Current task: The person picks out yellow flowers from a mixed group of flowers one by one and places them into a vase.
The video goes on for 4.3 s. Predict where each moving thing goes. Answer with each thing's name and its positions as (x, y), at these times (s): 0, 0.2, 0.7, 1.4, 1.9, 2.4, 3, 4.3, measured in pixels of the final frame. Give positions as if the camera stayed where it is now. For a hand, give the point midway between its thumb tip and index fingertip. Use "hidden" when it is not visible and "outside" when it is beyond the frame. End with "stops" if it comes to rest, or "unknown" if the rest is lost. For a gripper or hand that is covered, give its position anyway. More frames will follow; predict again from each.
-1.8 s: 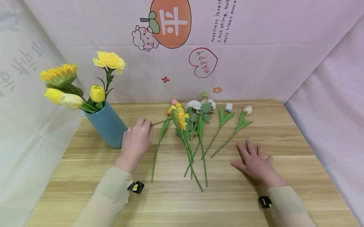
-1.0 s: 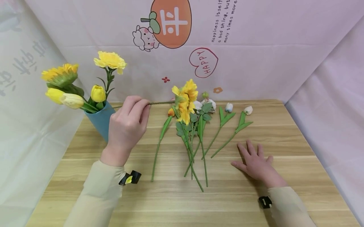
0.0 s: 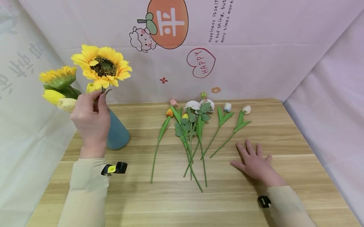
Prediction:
yellow sunflower: (104, 67) (111, 78) (80, 112) stops
orange-yellow tulip: (162, 132) (162, 132) (162, 132) (160, 131) (164, 119) (171, 104) (148, 87) (119, 83)
left hand: (106, 93) (106, 98) (118, 118) (156, 142) (153, 124) (153, 103) (132, 92) (110, 93)

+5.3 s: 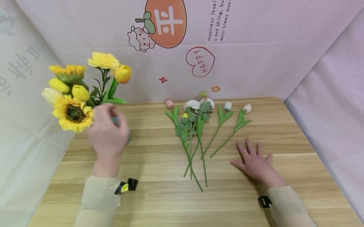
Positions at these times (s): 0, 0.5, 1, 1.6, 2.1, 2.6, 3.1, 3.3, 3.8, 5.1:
pink tulip: (176, 121) (175, 122) (170, 123) stops
yellow tulip: (185, 143) (185, 143) (185, 143) (183, 142) (172, 135) (164, 117) (162, 106) (150, 97) (103, 76) (103, 87)
left hand: (121, 109) (192, 151) (180, 153) (187, 152) (169, 149) (153, 125) (141, 107) (131, 102) (104, 95) (101, 100)

